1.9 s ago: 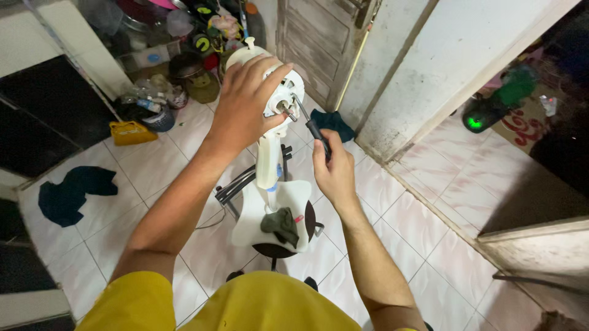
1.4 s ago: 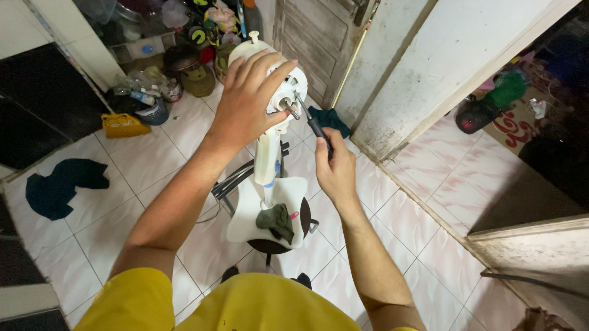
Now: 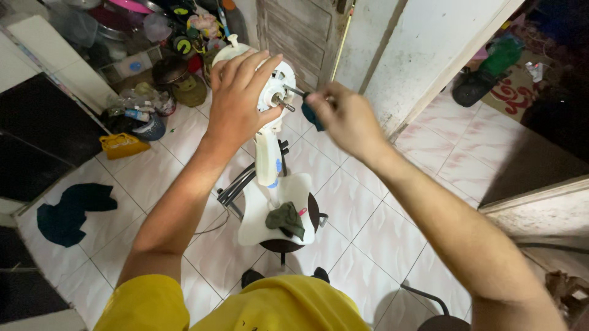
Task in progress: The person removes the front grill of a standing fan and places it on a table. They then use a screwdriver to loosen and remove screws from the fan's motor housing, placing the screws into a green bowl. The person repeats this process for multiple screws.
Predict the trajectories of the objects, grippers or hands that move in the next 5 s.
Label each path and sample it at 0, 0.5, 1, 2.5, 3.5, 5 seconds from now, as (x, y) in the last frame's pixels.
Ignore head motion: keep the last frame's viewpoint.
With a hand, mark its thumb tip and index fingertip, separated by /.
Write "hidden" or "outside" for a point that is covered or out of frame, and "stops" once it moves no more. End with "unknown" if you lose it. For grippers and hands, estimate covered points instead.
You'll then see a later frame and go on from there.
right hand: (312, 98)/(319, 105) (310, 118)/(322, 101) (329, 105)/(327, 95) (312, 119)/(320, 103) (320, 112)/(322, 103) (312, 105)/(325, 96)

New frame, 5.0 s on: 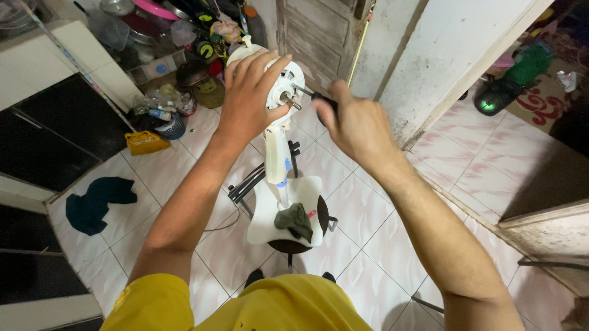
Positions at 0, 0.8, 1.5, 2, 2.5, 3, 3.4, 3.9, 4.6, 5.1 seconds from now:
black-handled screwdriver: (318, 97) (324, 100) (321, 99) (319, 96) (311, 98) (315, 96) (318, 104) (304, 96) (314, 112) (342, 121)
small metal screw: hidden hidden hidden hidden hidden hidden hidden hidden (280, 96) (306, 76)
left hand: (288, 107)/(287, 59) (289, 107)/(287, 61) (288, 107)/(287, 60) (288, 108)/(287, 60) (287, 107)/(286, 58) (288, 109)/(286, 61) (293, 118)/(293, 76) (278, 80)/(285, 85) (270, 89)/(273, 85) (301, 79)/(300, 76)
right hand: (319, 104)/(332, 96) (339, 88)/(335, 112) (325, 95)/(338, 105) (331, 89)/(337, 86) (316, 122)/(310, 106) (330, 111)/(326, 100) (327, 101)/(336, 115) (306, 108)/(311, 93) (322, 120)/(324, 111) (353, 131)/(348, 124)

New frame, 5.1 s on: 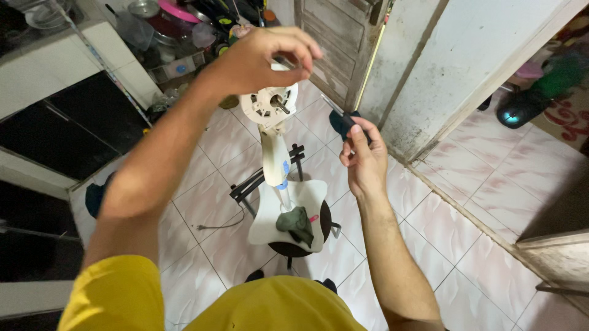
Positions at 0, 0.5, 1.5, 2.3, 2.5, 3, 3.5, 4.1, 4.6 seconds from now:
black-handled screwdriver: (346, 119) (388, 145) outside outside outside outside outside outside outside
small metal screw: (308, 74) (354, 141) (455, 221) hidden hidden hidden hidden hidden hidden
left hand: (303, 76)/(302, 73) (347, 139)/(351, 137) (449, 217)/(451, 222) outside outside outside outside outside outside
right hand: (357, 128)/(352, 121) (403, 156)/(394, 150) outside outside outside outside outside outside outside

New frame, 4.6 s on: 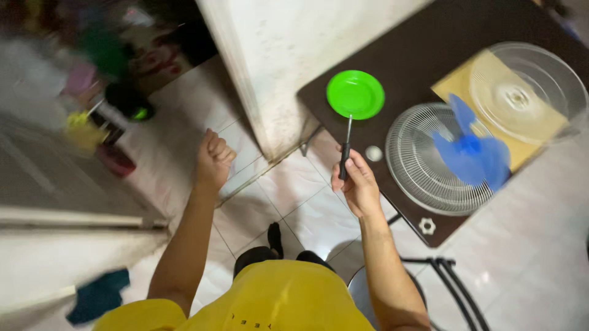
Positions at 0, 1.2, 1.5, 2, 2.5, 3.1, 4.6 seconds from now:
black-handled screwdriver: (346, 149) outside outside outside outside outside outside
left hand: (208, 128)/(209, 148) outside unknown
right hand: (350, 162)/(340, 151) outside outside outside outside outside outside

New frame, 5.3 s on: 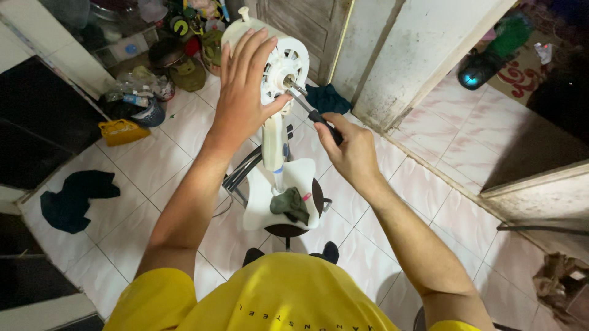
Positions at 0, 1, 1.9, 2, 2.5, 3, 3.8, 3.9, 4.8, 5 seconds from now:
black-handled screwdriver: (315, 116) (310, 104) (316, 96) (312, 96) (319, 98) (314, 100) (309, 100) (311, 102) (319, 98) (318, 100)
left hand: (290, 101)/(273, 41) (290, 111)/(270, 42) (288, 103)/(269, 37) (287, 103)/(269, 37) (286, 102)/(271, 34) (287, 112)/(226, 49) (282, 103)/(228, 44) (283, 104)/(228, 45) (290, 106)/(262, 46) (290, 106)/(262, 45)
right hand: (316, 126)/(324, 116) (315, 117)/(331, 119) (322, 103)/(328, 100) (318, 114)/(326, 102) (320, 99)/(330, 107) (322, 98)/(327, 104) (322, 122)/(320, 110) (319, 121)/(314, 107) (321, 101)/(335, 102) (325, 117)/(326, 103)

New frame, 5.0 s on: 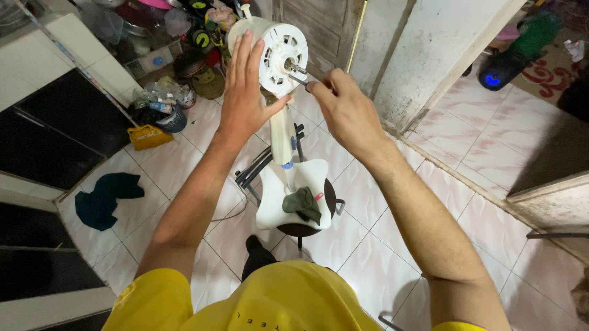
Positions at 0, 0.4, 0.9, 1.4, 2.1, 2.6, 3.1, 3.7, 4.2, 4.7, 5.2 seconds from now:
left hand: (289, 99)/(259, 41) (290, 99)/(260, 43) (289, 100)/(259, 43) (290, 103)/(260, 46) (290, 102)/(259, 44) (289, 101)/(260, 45) (288, 101)/(257, 45) (288, 101)/(257, 45) (289, 100)/(257, 45) (289, 101)/(259, 44) (288, 96)/(267, 69)
right hand: (316, 103)/(316, 90) (318, 87)/(325, 90) (329, 80)/(328, 89) (326, 86)/(334, 93) (325, 81)/(333, 92) (338, 76)/(336, 100) (330, 86)/(330, 104) (329, 87)/(332, 94) (317, 102)/(324, 93) (325, 102)/(316, 91) (330, 91)/(334, 90)

